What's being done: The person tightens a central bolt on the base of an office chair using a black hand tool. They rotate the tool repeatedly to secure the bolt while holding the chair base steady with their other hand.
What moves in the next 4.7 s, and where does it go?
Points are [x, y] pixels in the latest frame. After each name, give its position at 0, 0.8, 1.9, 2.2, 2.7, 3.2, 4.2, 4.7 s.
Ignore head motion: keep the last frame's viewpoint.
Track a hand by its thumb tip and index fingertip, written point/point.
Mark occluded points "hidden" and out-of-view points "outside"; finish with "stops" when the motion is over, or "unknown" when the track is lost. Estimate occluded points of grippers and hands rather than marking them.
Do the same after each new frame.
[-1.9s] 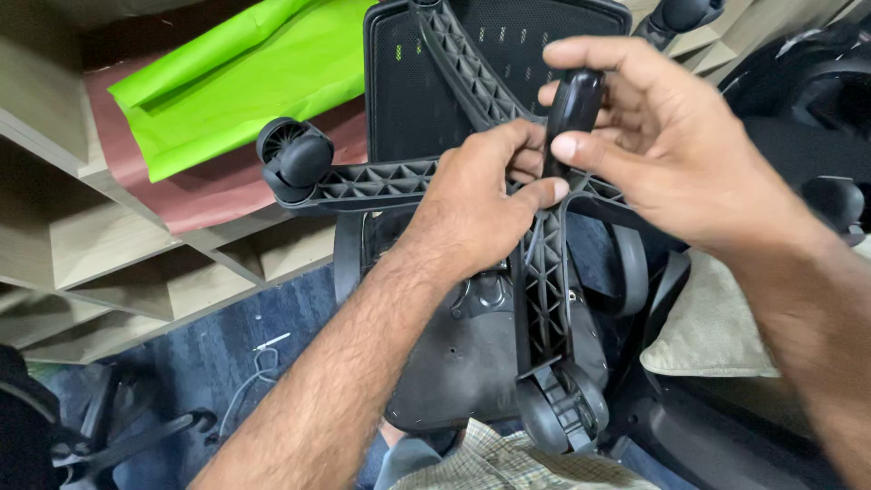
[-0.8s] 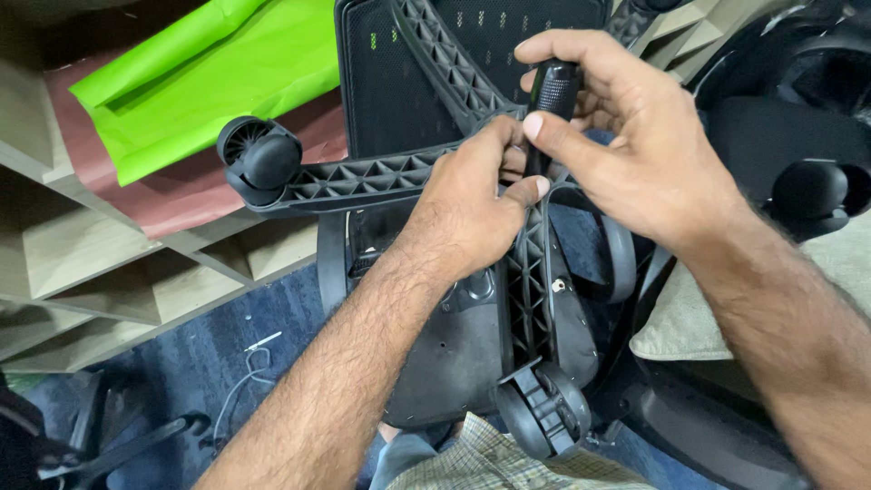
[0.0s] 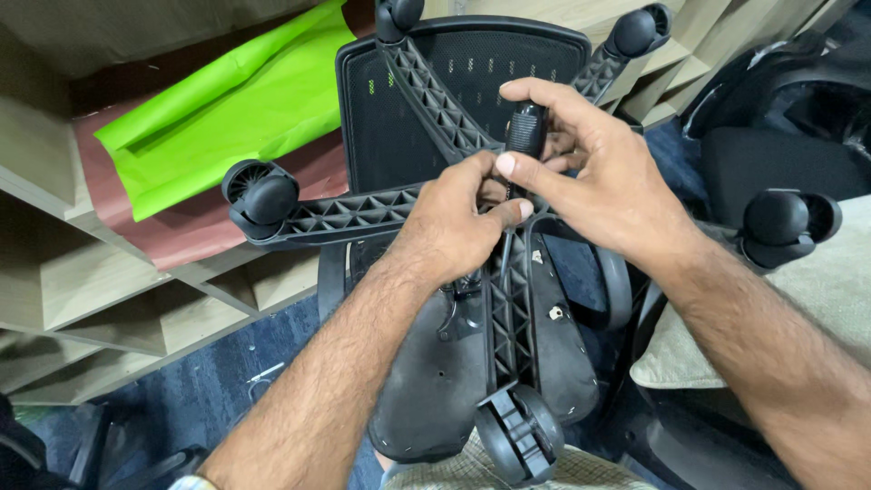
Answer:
black-handled screwdriver: [523, 152] [492, 163] [514, 159] [516, 156] [518, 154] [538, 128] [522, 157] [531, 161]
left hand: [530, 208]/[511, 183] [522, 213]/[507, 177] [533, 236]/[500, 211] [526, 222]/[528, 197] [520, 221]/[530, 193] [535, 202]/[528, 178] [540, 237]/[522, 197] [539, 241]/[518, 211]
right hand: [505, 168]/[503, 92] [476, 185]/[467, 102] [491, 172]/[492, 88] [496, 174]/[491, 88] [492, 166]/[486, 84] [527, 151]/[545, 50] [490, 167]/[496, 107] [490, 171]/[495, 106]

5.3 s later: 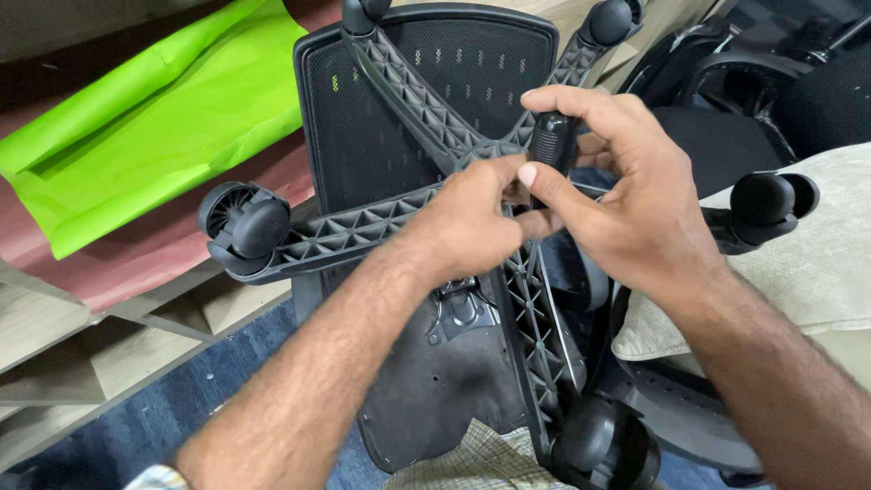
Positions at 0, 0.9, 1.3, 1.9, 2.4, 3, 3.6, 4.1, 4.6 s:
black-handled screwdriver: [548, 158] [556, 145] [557, 138] [553, 150] [554, 144] [549, 149] [554, 140] [565, 93] [531, 150]
left hand: [557, 222]/[544, 195] [557, 214]/[553, 187] [562, 206]/[542, 184] [551, 216]/[546, 183] [555, 215]/[545, 188] [559, 221]/[534, 198] [549, 201]/[534, 178] [567, 175]/[518, 168] [549, 206]/[521, 170]
right hand: [527, 175]/[528, 97] [539, 165]/[546, 69] [533, 156]/[538, 66] [537, 169]/[535, 78] [544, 162]/[537, 71] [550, 166]/[544, 81] [545, 161]/[539, 86] [554, 106]/[559, 48] [516, 170]/[522, 94]

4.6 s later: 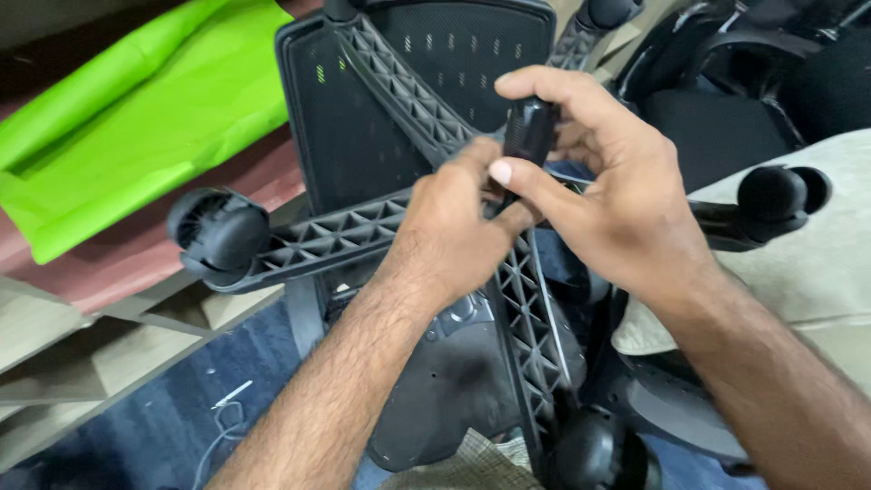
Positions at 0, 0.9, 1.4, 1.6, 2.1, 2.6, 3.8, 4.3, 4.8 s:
black-handled screwdriver: [523, 150] [522, 132] [506, 117] [499, 114] [501, 125] [526, 86] [511, 120] [498, 104] [486, 111]
left hand: [543, 208]/[514, 170] [529, 215]/[489, 191] [511, 203]/[467, 187] [519, 181]/[503, 165] [511, 189]/[496, 150] [534, 153]/[507, 126] [519, 164]/[494, 141] [514, 170]/[487, 147] [499, 168]/[470, 154]
right hand: [506, 172]/[511, 92] [499, 146]/[488, 72] [492, 138]/[475, 68] [498, 130]/[473, 54] [515, 122]/[492, 53] [516, 108]/[524, 22] [515, 102]/[500, 44] [500, 115]/[482, 46] [477, 127]/[468, 54]

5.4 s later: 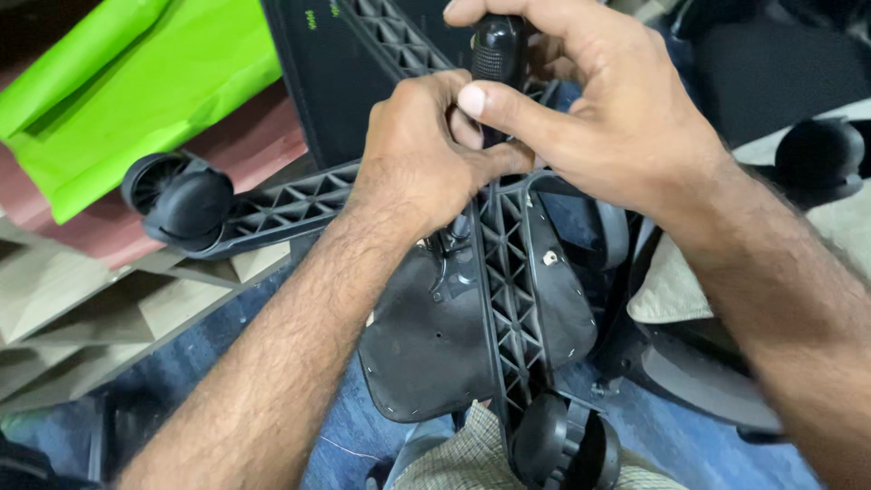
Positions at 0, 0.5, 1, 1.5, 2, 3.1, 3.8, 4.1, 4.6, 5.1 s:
black-handled screwdriver: [497, 76] [508, 86] [525, 84] [510, 92] [506, 105] [540, 49] [520, 95] [521, 91] stops
left hand: [519, 165]/[481, 136] [540, 152]/[502, 114] [524, 173]/[491, 152] [546, 170]/[502, 136] [519, 178]/[503, 151] [552, 148]/[506, 145] [532, 176]/[529, 134] [543, 177]/[499, 155] [543, 184]/[504, 157] [552, 175]/[504, 146]
right hand: [482, 101]/[469, 24] [492, 112]/[483, 24] [479, 101]/[475, 13] [488, 118]/[472, 39] [465, 124]/[462, 28] [534, 77]/[530, 22] [491, 109]/[469, 33] [489, 114]/[483, 50] [488, 107]/[482, 28] [489, 113]/[485, 28]

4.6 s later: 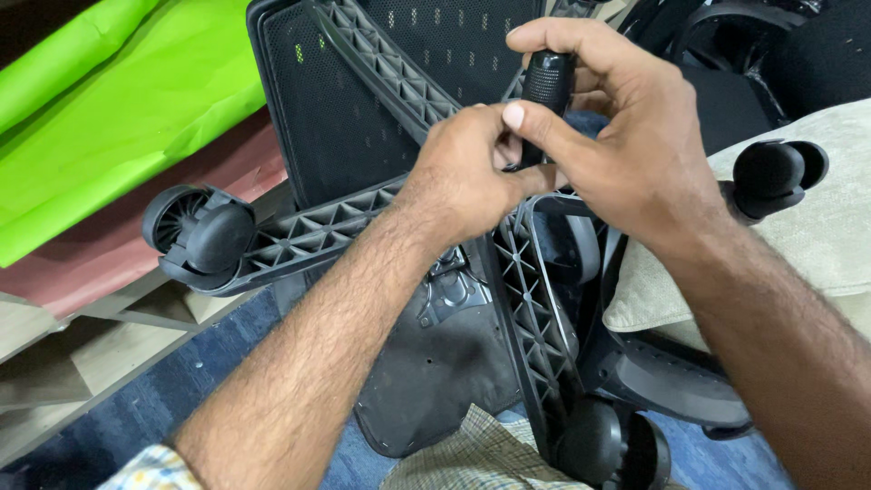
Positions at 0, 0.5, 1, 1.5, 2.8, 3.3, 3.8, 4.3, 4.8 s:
black-handled screwdriver: [542, 103] [539, 103] [536, 105] [531, 110] [554, 80] [564, 68] [579, 72] stops
left hand: [547, 186]/[508, 164] [556, 178]/[509, 154] [549, 186]/[519, 151] [545, 180]/[520, 156] [559, 152]/[507, 159] [564, 160]/[531, 145] [567, 156]/[554, 145] [584, 159]/[545, 128] [579, 157]/[540, 120]
right hand: [515, 112]/[514, 43] [513, 118]/[515, 43] [512, 113]/[508, 33] [510, 131]/[519, 25] [535, 95]/outside [563, 91]/outside [554, 83]/outside [569, 73]/outside [547, 65]/outside

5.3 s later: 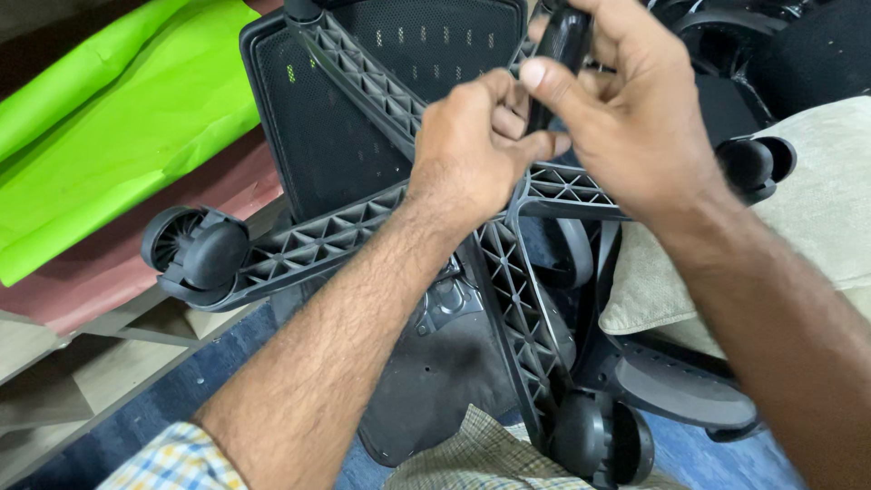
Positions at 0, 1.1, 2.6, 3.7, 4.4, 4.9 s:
black-handled screwdriver: [555, 63] [516, 90] [525, 109] [524, 115] [554, 127] [574, 112]
left hand: [556, 143]/[521, 130] [517, 162]/[499, 153] [522, 169]/[509, 134] [519, 188]/[500, 155] [545, 210]/[509, 183] [546, 193]/[542, 162]
right hand: [530, 65]/[533, 11] [494, 99]/[486, 33] [503, 112]/[497, 63] [490, 123]/[491, 59] [528, 148]/[543, 38] [552, 139]/[562, 38]

